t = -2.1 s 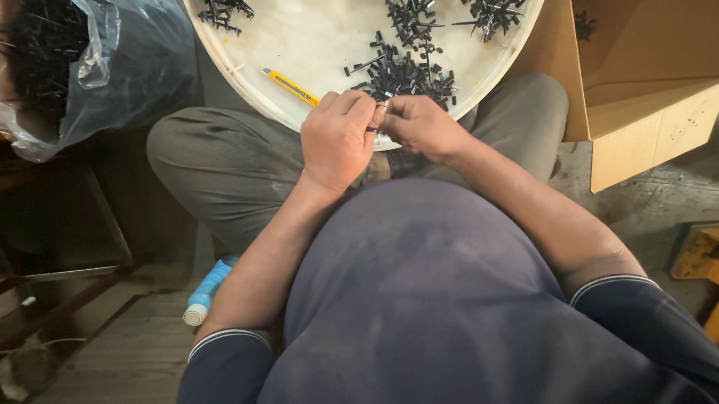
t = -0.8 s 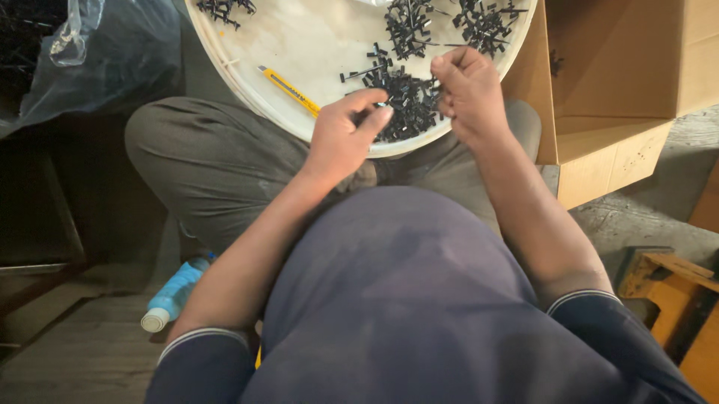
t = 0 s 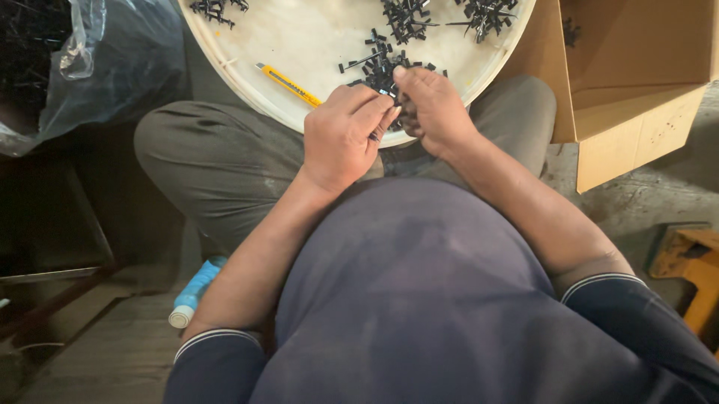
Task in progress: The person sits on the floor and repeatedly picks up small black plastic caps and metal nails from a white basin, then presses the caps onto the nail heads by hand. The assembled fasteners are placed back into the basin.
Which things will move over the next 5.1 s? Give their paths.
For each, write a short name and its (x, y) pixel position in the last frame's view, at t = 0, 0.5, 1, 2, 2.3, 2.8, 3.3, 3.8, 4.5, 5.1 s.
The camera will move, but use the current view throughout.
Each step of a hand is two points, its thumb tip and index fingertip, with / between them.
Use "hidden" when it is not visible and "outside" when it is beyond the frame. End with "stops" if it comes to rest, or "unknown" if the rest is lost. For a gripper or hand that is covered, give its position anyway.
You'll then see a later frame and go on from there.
bunch of thin black plastic stems: (374, 132) (361, 117) (328, 101) (353, 119) (364, 121) (315, 110) (312, 120) (344, 106) (335, 91) (345, 106)
black plastic sprue with caps: (359, 62) (359, 62) (359, 62) (359, 62) (359, 62) (359, 62) (380, 46) (388, 70) (348, 78) (362, 81)
left hand: (396, 110)/(387, 103) (378, 96)/(368, 98) (352, 79)/(354, 93) (374, 93)/(355, 104) (372, 97)/(356, 110) (299, 78)/(307, 88) (321, 93)/(326, 97) (369, 98)/(358, 78) (355, 73)/(350, 79) (366, 83)/(362, 81)
right hand: (403, 69)/(409, 93) (384, 103)/(396, 109) (411, 89)/(407, 81) (405, 88)/(400, 94) (378, 113)/(387, 114) (404, 78)/(414, 73) (381, 47)/(384, 39) (394, 68)/(400, 66) (402, 98)/(405, 107) (405, 66)/(391, 60)

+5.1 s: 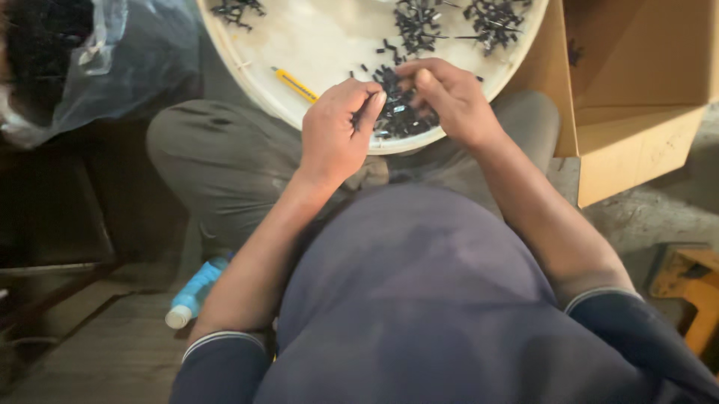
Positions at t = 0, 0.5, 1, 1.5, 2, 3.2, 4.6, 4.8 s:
bunch of thin black plastic stems: (358, 116) (369, 135) (360, 118) (337, 106) (366, 122) (299, 89) (265, 24) (265, 24)
black plastic sprue with caps: (374, 92) (391, 105) (387, 97) (349, 85) (393, 97) hidden hidden hidden
left hand: (379, 95)/(376, 92) (392, 105)/(385, 101) (380, 92)/(373, 96) (361, 80)/(359, 108) (389, 97)/(377, 108) (282, 53)/(286, 58) (405, 99)/(390, 69) (402, 89)/(393, 86)
right hand: (416, 79)/(402, 73) (413, 67)/(411, 88) (394, 106)/(402, 103) (403, 90)/(410, 86) (395, 94)/(399, 104) (452, 61)/(451, 60) (419, 104)/(425, 93) (414, 111)/(418, 102)

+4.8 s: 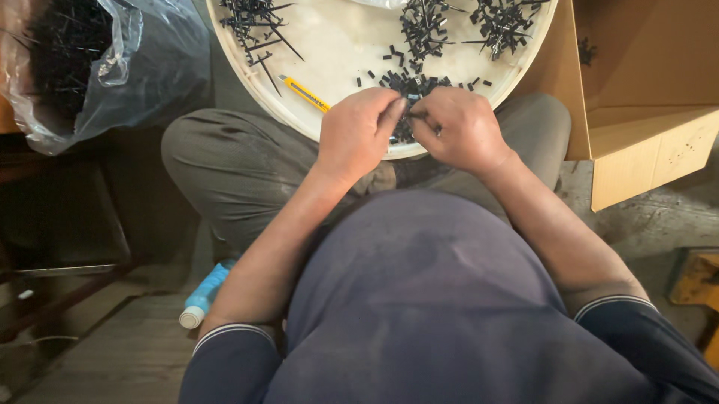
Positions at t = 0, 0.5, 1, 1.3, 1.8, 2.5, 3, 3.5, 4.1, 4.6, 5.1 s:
left hand: (403, 103)/(395, 99) (395, 105)/(393, 106) (410, 120)/(400, 120) (399, 110)/(390, 109) (380, 93)/(379, 120) (397, 98)/(382, 117) (400, 114)/(384, 123) (331, 75)/(336, 96) (319, 59)/(324, 61) (321, 55)/(327, 47) (349, 25)/(360, 21)
right hand: (416, 123)/(420, 115) (417, 119)/(417, 103) (422, 80)/(423, 97) (423, 103)/(416, 111) (404, 115)/(413, 113) (408, 108)/(410, 114) (406, 114)/(406, 124) (432, 92)/(434, 98) (462, 74)/(459, 66) (432, 47)/(439, 11) (457, 21)/(464, 7)

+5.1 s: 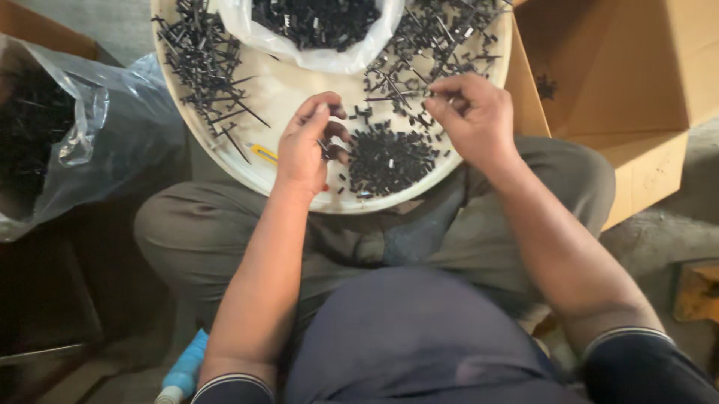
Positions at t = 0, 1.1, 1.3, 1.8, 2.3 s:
black plastic sprue with caps: (418, 94) (372, 122) (362, 110) (368, 110) (360, 121)
left hand: (321, 108)/(331, 102) (366, 119)/(367, 117) (351, 117)/(349, 119) (351, 115)/(344, 114) (352, 122)/(345, 127)
right hand: (423, 101)/(428, 89) (362, 113)/(360, 110) (374, 117)/(375, 112) (392, 107)/(383, 113) (368, 133)/(374, 131)

